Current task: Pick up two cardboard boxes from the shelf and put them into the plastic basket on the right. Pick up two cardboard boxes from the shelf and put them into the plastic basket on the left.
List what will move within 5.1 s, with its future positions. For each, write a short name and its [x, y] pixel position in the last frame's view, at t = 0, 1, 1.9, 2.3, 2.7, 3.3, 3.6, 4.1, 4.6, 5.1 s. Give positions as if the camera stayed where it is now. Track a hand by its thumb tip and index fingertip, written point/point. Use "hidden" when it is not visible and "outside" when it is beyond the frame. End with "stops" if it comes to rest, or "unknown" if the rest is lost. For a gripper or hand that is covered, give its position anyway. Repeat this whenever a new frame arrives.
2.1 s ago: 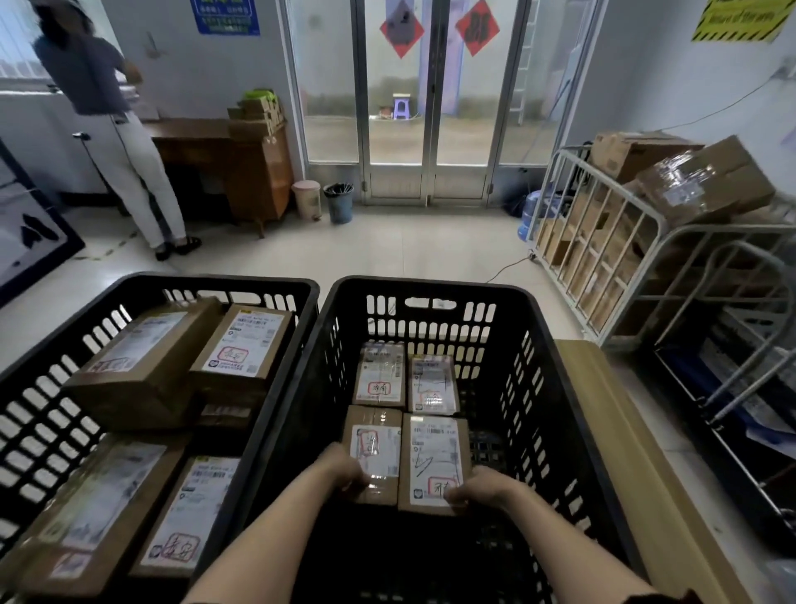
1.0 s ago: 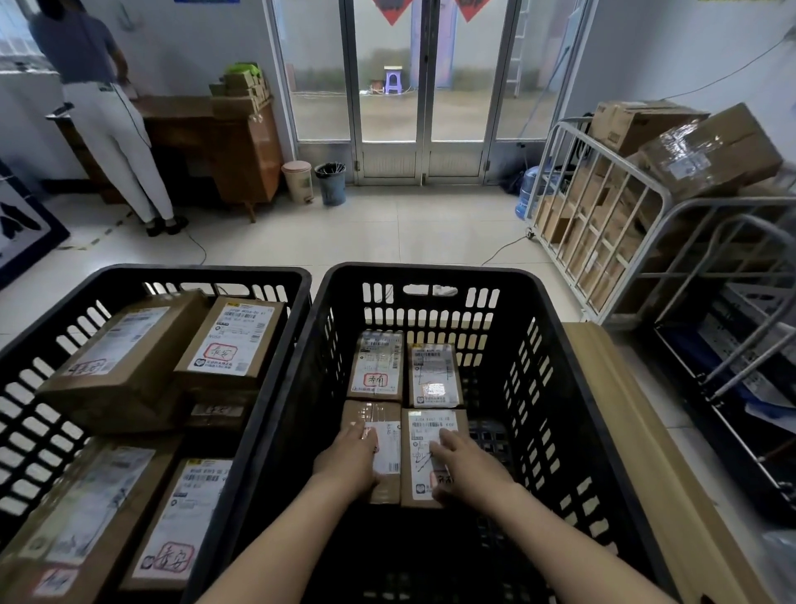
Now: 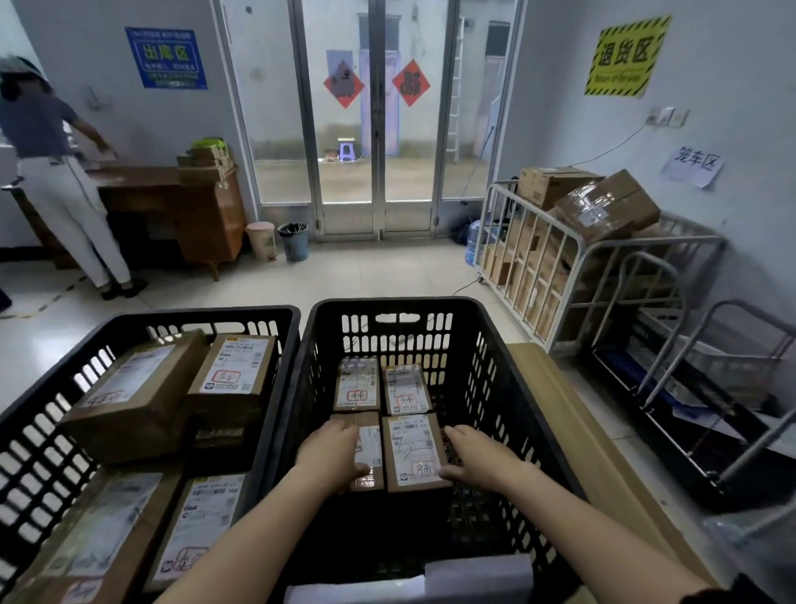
left hand: [370, 464]/[358, 428] outside unknown
right hand: [437, 470]/[442, 429] outside unknown

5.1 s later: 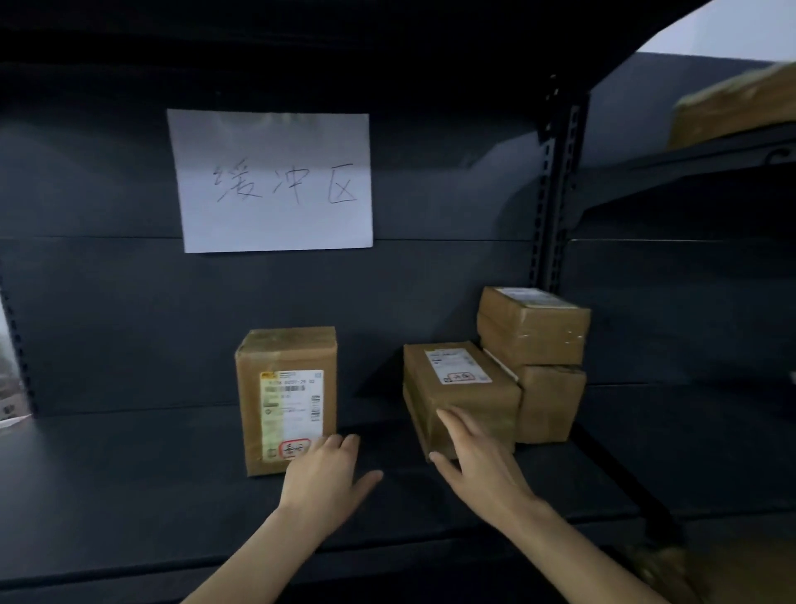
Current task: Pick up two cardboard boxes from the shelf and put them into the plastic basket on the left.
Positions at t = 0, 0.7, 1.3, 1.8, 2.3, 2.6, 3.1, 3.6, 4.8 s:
small cardboard box with green-edged label: [532, 326] [532, 326] [528, 314] [455, 339] [443, 336] stops
medium cardboard box with white label: [547, 401] [547, 401] [547, 401] [547, 401] [547, 401] [547, 401] [543, 383] [587, 413] [619, 425]
left hand: [385, 460]/[361, 430] [527, 330]/[498, 320] [519, 305]/[508, 294] [441, 318]/[435, 318] [511, 330]/[481, 300] [554, 377]/[531, 344] [558, 386]/[530, 349] [629, 491]/[622, 435] [643, 495]/[577, 405]
right hand: [428, 443]/[434, 394] [584, 330]/[596, 311] [567, 320]/[567, 322] [489, 328]/[488, 334] [539, 333]/[541, 322] [584, 364]/[594, 353] [574, 389]/[577, 364] [636, 455]/[634, 443] [637, 484]/[675, 429]

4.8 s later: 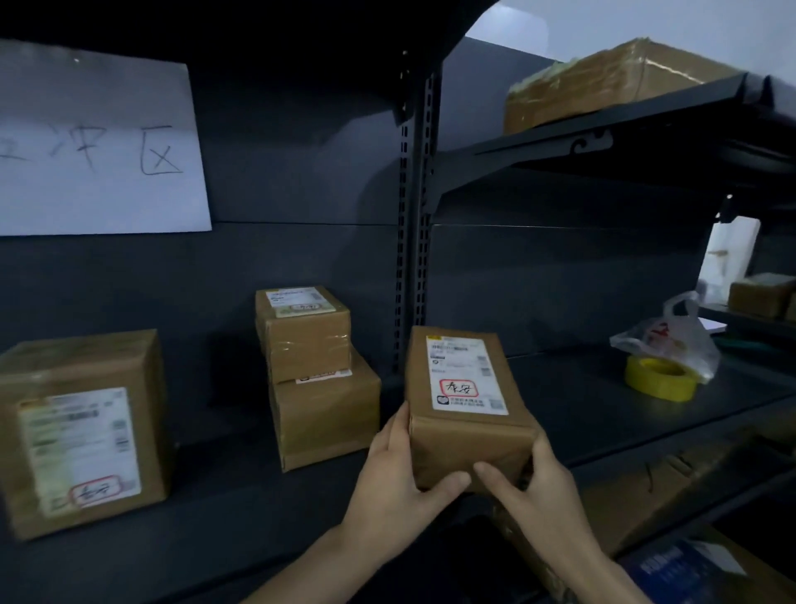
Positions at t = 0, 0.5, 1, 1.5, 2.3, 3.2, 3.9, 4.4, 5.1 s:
cardboard box with yellow-taped label: [87, 430] [87, 430] [87, 430] [87, 430] [87, 430] [109, 409] [117, 416] [74, 436] outside
medium cardboard box with white label: [465, 405] [140, 394] outside outside outside outside outside outside hidden
left hand: [474, 475]/[425, 391] [240, 446]/[212, 360] outside outside outside outside outside outside unknown
right hand: [474, 463]/[505, 405] [280, 465]/[310, 385] outside outside [21, 545]/[41, 496] [118, 458]/[146, 412] [136, 473]/[157, 421] [101, 500]/[120, 442] outside

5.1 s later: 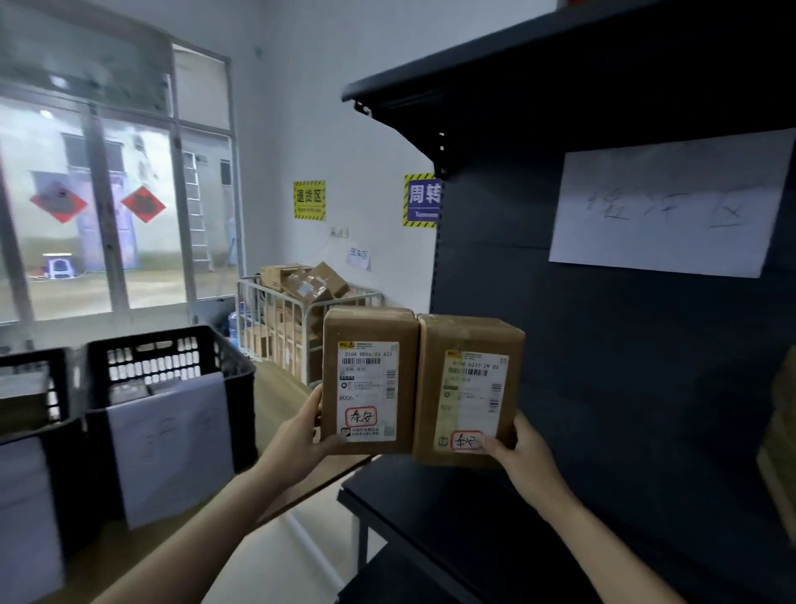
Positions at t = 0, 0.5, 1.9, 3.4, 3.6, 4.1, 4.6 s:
cardboard box with yellow-taped label: [468, 390] [200, 429] outside outside outside outside outside
medium cardboard box with white label: [369, 380] [53, 444] outside outside stops
left hand: [350, 436]/[340, 379] [18, 521]/[3, 446] outside outside outside outside outside
right hand: [478, 433]/[482, 401] [207, 479]/[218, 440] [18, 369]/[20, 368] outside/[10, 419] outside outside outside

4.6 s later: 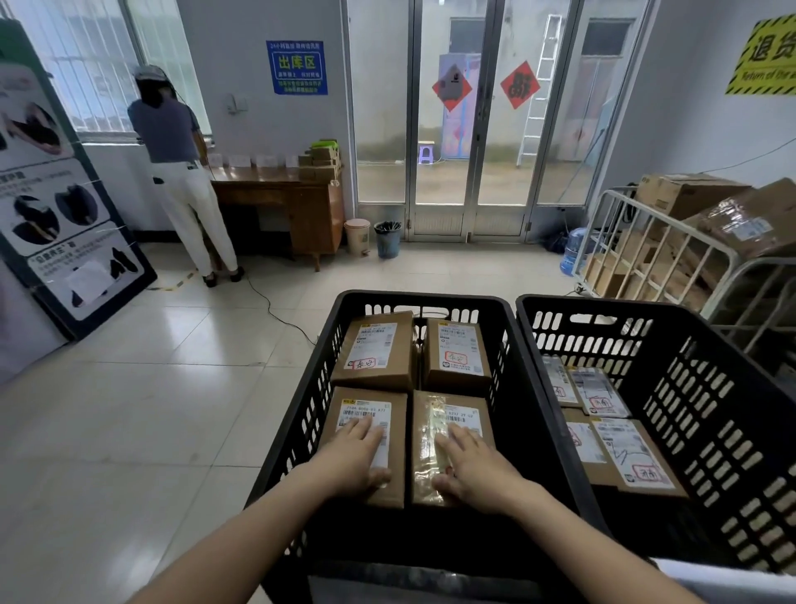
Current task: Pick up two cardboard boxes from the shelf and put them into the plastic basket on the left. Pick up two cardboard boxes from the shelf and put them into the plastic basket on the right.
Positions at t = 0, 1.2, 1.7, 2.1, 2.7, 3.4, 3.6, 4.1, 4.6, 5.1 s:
left hand: [392, 467]/[384, 415] [513, 562]/[492, 495] outside unknown
right hand: [428, 475]/[432, 426] [556, 576]/[559, 513] outside unknown

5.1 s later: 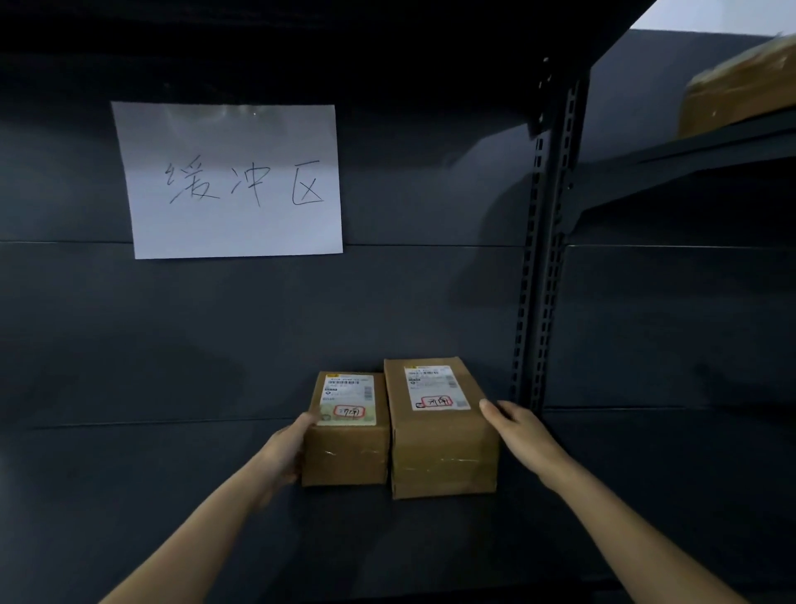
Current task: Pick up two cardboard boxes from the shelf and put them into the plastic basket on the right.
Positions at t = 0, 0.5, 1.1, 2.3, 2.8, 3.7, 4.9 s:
small cardboard box with green-edged label: [347, 427] [346, 421] [340, 421] outside hidden hidden hidden
large cardboard box with white label: [439, 425] [438, 416] [450, 418] outside hidden hidden outside
left hand: [323, 413]/[326, 431] [328, 417]/[332, 417] [325, 479]/[313, 421] outside unknown
right hand: [476, 398]/[482, 404] [469, 402]/[461, 401] [485, 481]/[490, 418] outside unknown

